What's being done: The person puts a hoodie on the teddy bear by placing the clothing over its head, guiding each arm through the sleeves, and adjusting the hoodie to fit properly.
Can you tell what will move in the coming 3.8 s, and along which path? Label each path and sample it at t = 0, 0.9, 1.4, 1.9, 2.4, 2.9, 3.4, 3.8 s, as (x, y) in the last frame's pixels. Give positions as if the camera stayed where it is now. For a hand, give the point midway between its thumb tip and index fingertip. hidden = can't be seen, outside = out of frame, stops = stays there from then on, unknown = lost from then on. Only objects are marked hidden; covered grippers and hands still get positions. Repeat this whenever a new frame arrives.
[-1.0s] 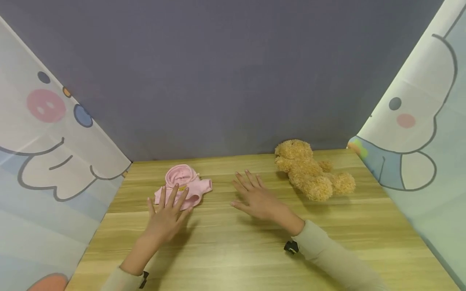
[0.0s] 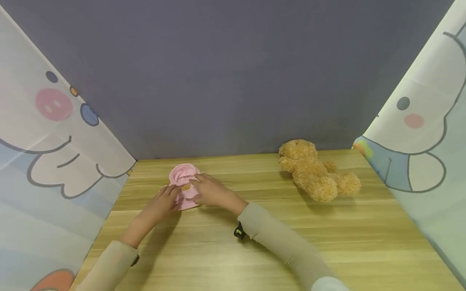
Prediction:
pink toy hoodie: (186, 186) (185, 188) (185, 189) (185, 189) (190, 187) (211, 173) (240, 167) (266, 144)
left hand: (176, 199) (177, 197) (177, 198) (175, 200) (183, 196) (203, 182) (230, 174) (259, 154)
right hand: (187, 192) (186, 196) (186, 197) (186, 196) (191, 192) (213, 175) (248, 169) (277, 147)

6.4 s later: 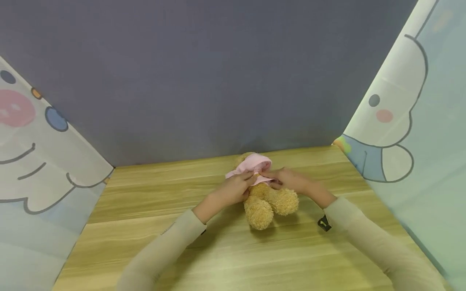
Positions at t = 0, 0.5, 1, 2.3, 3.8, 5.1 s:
pink toy hoodie: (253, 168) (240, 171) (233, 172) (233, 161) (230, 151) (228, 149)
tan teddy bear: (262, 192) (249, 195) (241, 197) (236, 191) (236, 191) (237, 184)
left hand: (253, 186) (240, 189) (230, 191) (215, 164) (216, 171) (223, 167)
right hand: (264, 182) (251, 184) (243, 186) (249, 154) (244, 165) (233, 160)

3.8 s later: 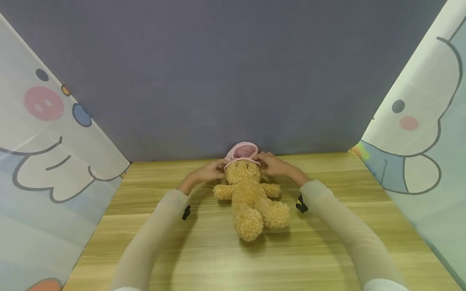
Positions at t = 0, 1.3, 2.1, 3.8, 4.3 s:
tan teddy bear: (248, 192) (248, 185) (246, 185) (244, 176) hidden
right hand: (256, 167) (245, 161) (246, 165) (258, 167) unknown

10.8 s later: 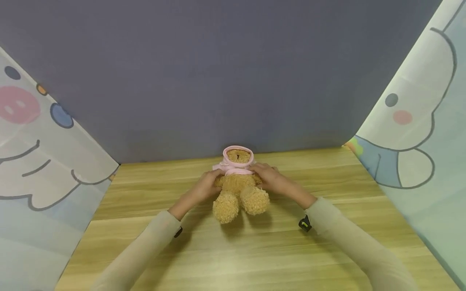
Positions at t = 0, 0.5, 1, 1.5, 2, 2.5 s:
right hand: (252, 180) (256, 184) (245, 178) (245, 177) (235, 183) (239, 180)

